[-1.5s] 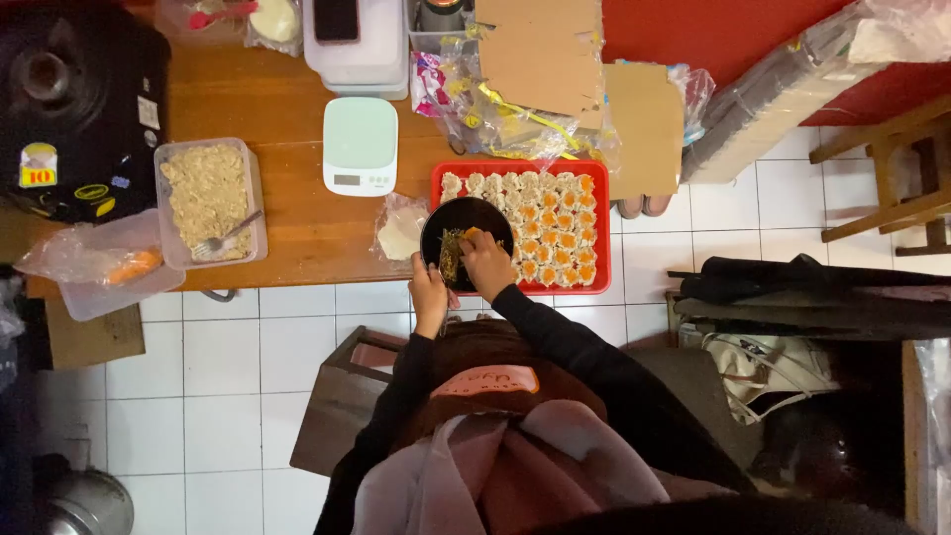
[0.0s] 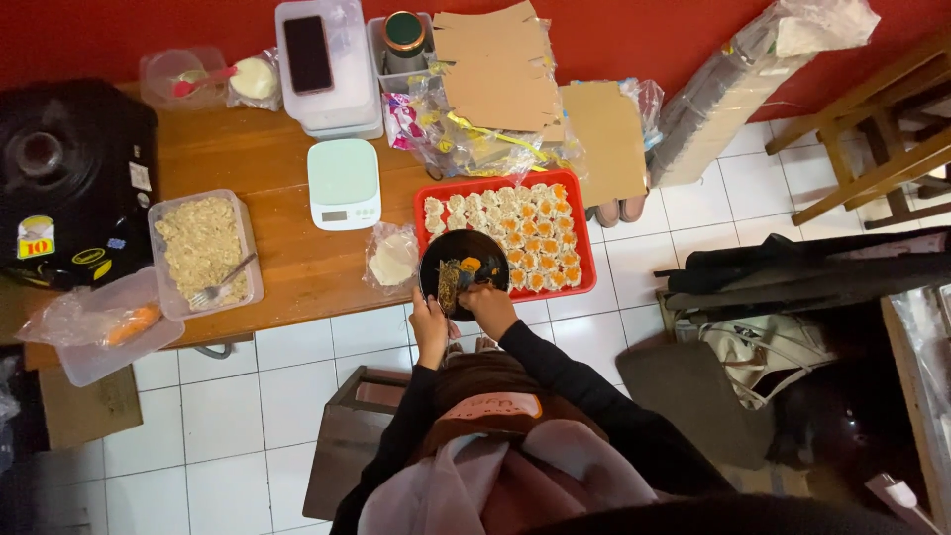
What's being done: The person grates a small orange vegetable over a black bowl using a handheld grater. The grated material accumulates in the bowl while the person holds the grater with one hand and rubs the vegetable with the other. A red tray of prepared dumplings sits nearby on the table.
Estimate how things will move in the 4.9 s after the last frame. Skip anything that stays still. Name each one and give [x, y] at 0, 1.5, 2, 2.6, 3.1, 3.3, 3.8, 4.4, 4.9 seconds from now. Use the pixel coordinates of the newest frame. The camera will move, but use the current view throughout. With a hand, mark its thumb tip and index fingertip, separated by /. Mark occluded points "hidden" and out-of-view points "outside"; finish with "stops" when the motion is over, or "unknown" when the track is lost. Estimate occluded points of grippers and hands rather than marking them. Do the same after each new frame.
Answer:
black bowl: [464, 273] [413, 262] [418, 251] [422, 245] [433, 246] [448, 241] [463, 236] [461, 237] [421, 257]
small metal grater: [447, 284] [401, 275] [406, 265] [411, 259] [420, 259] [435, 254] [449, 248] [447, 246] [412, 272]
small carrot piece: [470, 265] [420, 252] [424, 241] [428, 235] [438, 236] [453, 231] [469, 227] [463, 227] [424, 246]
left hand: [436, 298]/[424, 287] [396, 288]/[378, 274] [400, 275]/[383, 267] [405, 271]/[385, 262] [412, 276]/[406, 264] [421, 271]/[419, 259] [433, 262]/[431, 249] [432, 262]/[424, 252] [403, 292]/[395, 282]
right hand: [463, 302]/[466, 308] [513, 234]/[513, 228] [482, 252]/[485, 249] [482, 250]/[494, 237] [471, 236]/[470, 232] [458, 259]/[458, 250] [475, 270]/[469, 271] [488, 230]/[483, 235] [477, 235]/[478, 231]

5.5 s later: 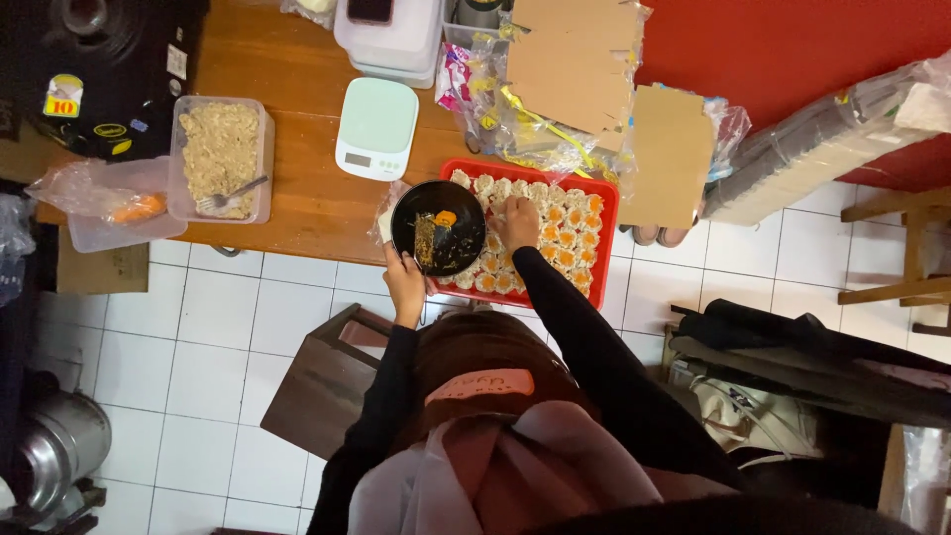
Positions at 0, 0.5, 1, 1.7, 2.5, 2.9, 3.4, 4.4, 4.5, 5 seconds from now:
black bowl: [438, 229] [437, 225] [459, 222] [490, 219] [499, 221] [497, 221] [488, 216] [466, 200] [464, 202] [445, 196]
small metal grater: [423, 239] [423, 235] [445, 232] [471, 225] [483, 230] [477, 229] [465, 218] [454, 209] [450, 210] [431, 205]
small carrot piece: [444, 218] [445, 214] [467, 212] [498, 212] [508, 214] [503, 212] [493, 207] [478, 191] [476, 192] [455, 187]
left hand: [407, 255]/[407, 244] [409, 251]/[407, 239] [431, 246]/[428, 234] [450, 238]/[443, 222] [470, 243]/[461, 226] [471, 246]/[455, 228] [450, 237]/[436, 220] [427, 221]/[424, 208] [426, 222]/[423, 208] [406, 218]/[401, 204]
right hand: [490, 220]/[505, 210] [492, 218]/[507, 214] [466, 233]/[466, 230] [472, 249]/[471, 226] [513, 236]/[511, 231] [486, 234]/[491, 216] [475, 233]/[476, 223] [483, 211]/[484, 206] [473, 213]/[478, 213] [507, 186]/[511, 179]

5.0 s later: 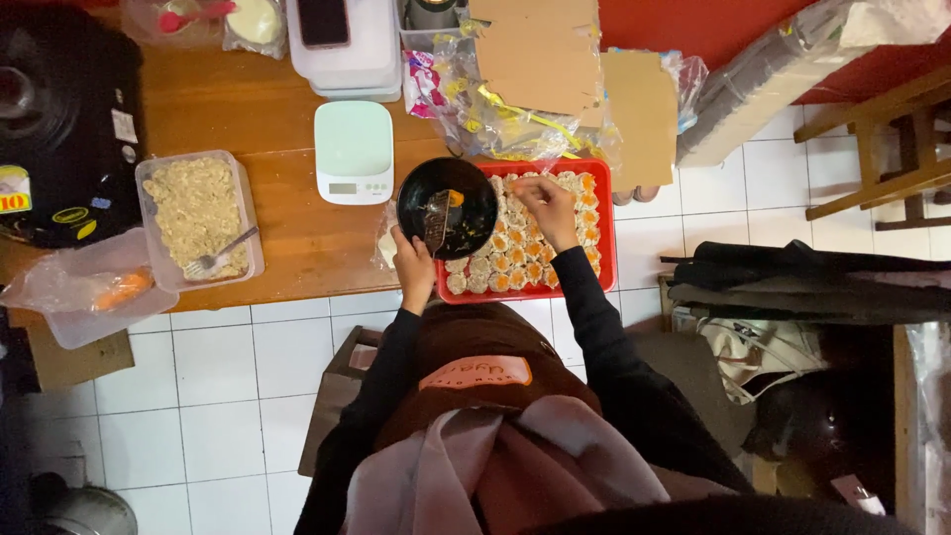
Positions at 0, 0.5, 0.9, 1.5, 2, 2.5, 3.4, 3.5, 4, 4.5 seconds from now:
black bowl: [447, 208] [429, 208] [434, 205] [440, 210] [441, 210] [457, 209] [453, 215] [454, 213] [450, 219] [460, 223]
small metal grater: [435, 220] [419, 220] [424, 216] [430, 222] [433, 221] [447, 221] [443, 225] [443, 224] [440, 230] [450, 236]
small carrot piece: [455, 198] [436, 197] [443, 195] [449, 201] [450, 200] [466, 200] [463, 206] [461, 206] [457, 210] [467, 215]
left hand: [413, 239]/[404, 226] [399, 240]/[386, 226] [404, 234]/[389, 221] [405, 238]/[393, 223] [409, 241]/[403, 231] [420, 236]/[417, 228] [421, 239]/[414, 229] [421, 240]/[414, 230] [416, 248]/[408, 237] [430, 254]/[423, 241]
right hand: [512, 187]/[514, 179] [514, 219]/[519, 216] [509, 222]/[516, 217] [514, 216]/[519, 216] [521, 217]/[521, 215] [467, 227]/[469, 225] [541, 191]/[537, 187] [533, 192]/[533, 187] [525, 195]/[547, 186] [538, 179]/[559, 182]

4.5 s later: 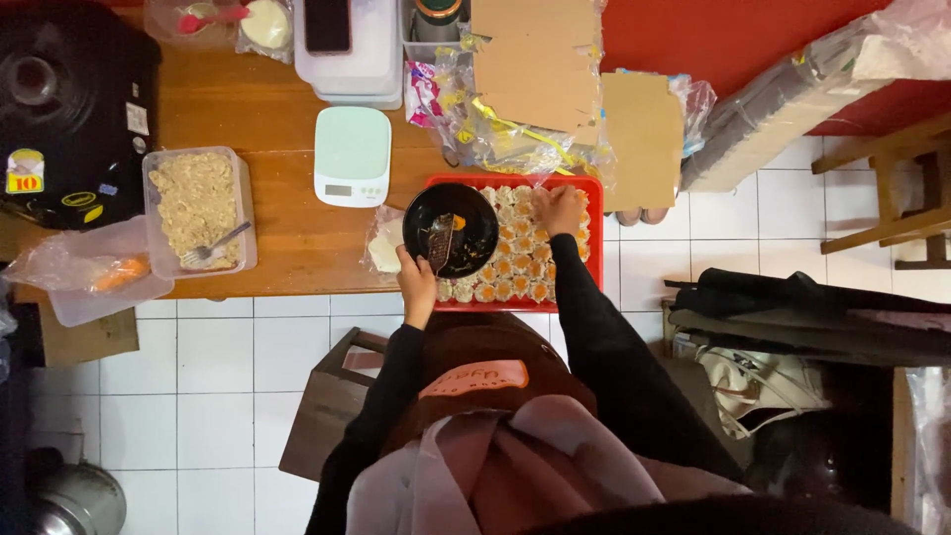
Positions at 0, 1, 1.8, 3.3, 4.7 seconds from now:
black bowl: [450, 230] [485, 244] [480, 236] [489, 231] [464, 233]
small metal grater: [440, 242] [471, 253] [469, 245] [476, 239] [452, 242]
small carrot piece: [458, 223] [493, 235] [488, 228] [498, 226] [473, 225]
left hand: [418, 258]/[413, 246] [452, 268]/[436, 254] [453, 259]/[435, 246] [457, 253]/[445, 237] [431, 258]/[426, 249]
right hand: [534, 193]/[555, 197] [497, 283]/[501, 284] [560, 191]/[559, 195] [488, 269]/[486, 265] [533, 210]/[534, 189]

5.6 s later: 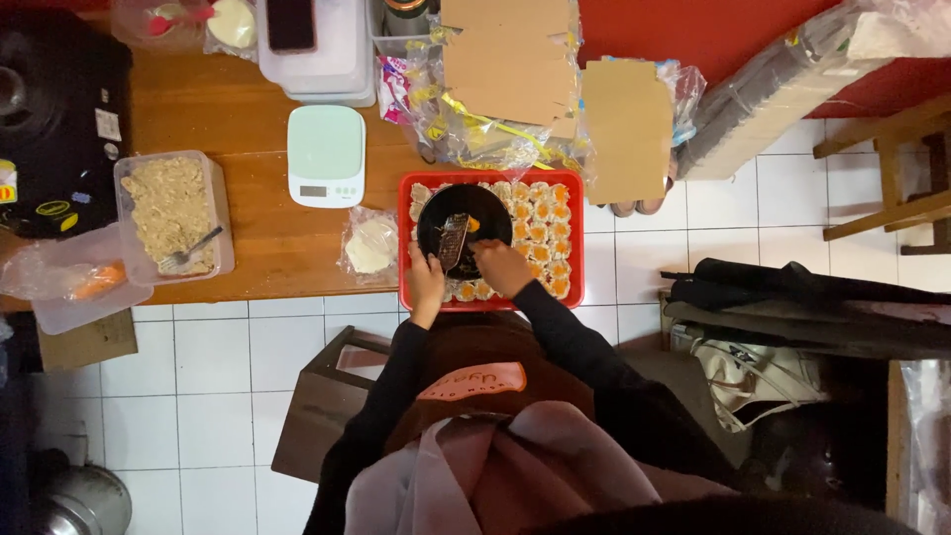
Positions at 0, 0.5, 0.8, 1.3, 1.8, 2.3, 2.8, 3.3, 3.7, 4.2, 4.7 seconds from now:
left hand: [431, 253]/[417, 238] [431, 253]/[416, 239] [431, 252]/[417, 237] [419, 255]/[407, 241] [413, 256]/[408, 246] [424, 256]/[407, 239] [435, 254]/[421, 239] [444, 255]/[435, 238] [441, 254]/[435, 237] [434, 255]/[425, 239] [444, 256]/[439, 240]
right hand: [473, 257]/[472, 254] [467, 282]/[469, 281] [478, 282]/[475, 280] [536, 195]/[534, 189] [536, 190]/[534, 183] [528, 201]/[530, 189] [475, 260]/[471, 253] [465, 267]/[464, 261] [463, 264]/[466, 267] [466, 248]/[469, 238] [488, 231]/[492, 234]

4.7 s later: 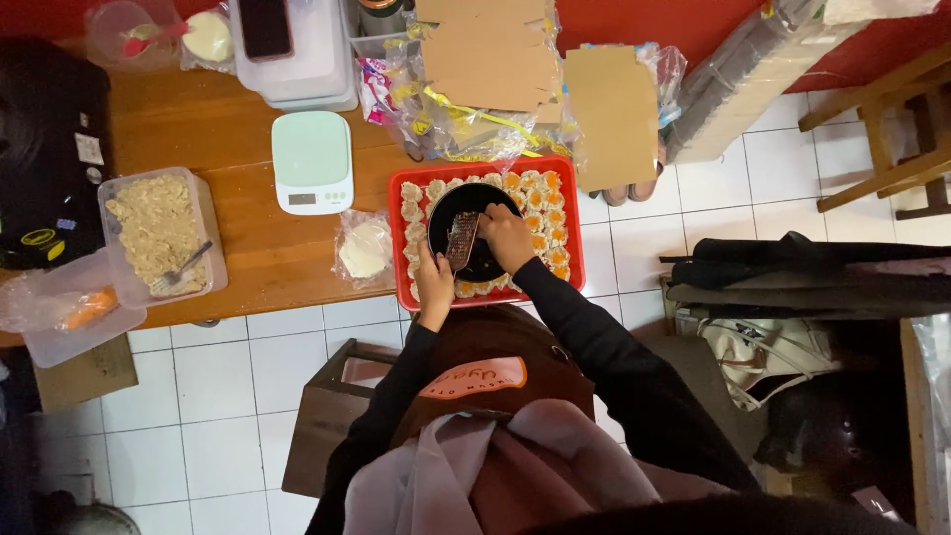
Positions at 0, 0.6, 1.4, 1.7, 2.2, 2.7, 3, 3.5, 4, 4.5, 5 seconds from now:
black bowl: [475, 232] [476, 235] [470, 234] [462, 237] [427, 235] [418, 230] [420, 227] [433, 221] [441, 220] [437, 231] [419, 245]
small metal grater: [462, 239] [463, 242] [456, 243] [447, 245] [416, 245] [406, 240] [407, 236] [421, 232] [427, 231] [425, 240] [407, 257]
small carrot piece: hidden hidden [479, 229] [471, 232] [436, 230] [427, 225] [428, 221] [441, 213] [449, 216] [445, 223] [425, 239]
left hand: [440, 253]/[433, 238] [441, 259]/[431, 243] [435, 258]/[427, 243] [427, 262]/[417, 249] [395, 264]/[391, 253] [387, 260]/[380, 251] [388, 256]/[381, 245] [402, 250]/[397, 240] [409, 252]/[401, 239] [405, 258]/[399, 248] [389, 280]/[381, 270]
right hand: [482, 225]/[487, 228] [482, 230]/[488, 227] [471, 258]/[471, 252] [460, 274]/[457, 277] [503, 188]/[507, 181] [489, 177]/[508, 177] [488, 185]/[509, 172] [442, 241]/[441, 243] [444, 259]/[441, 261] [458, 243]/[458, 243] [485, 197]/[481, 179]

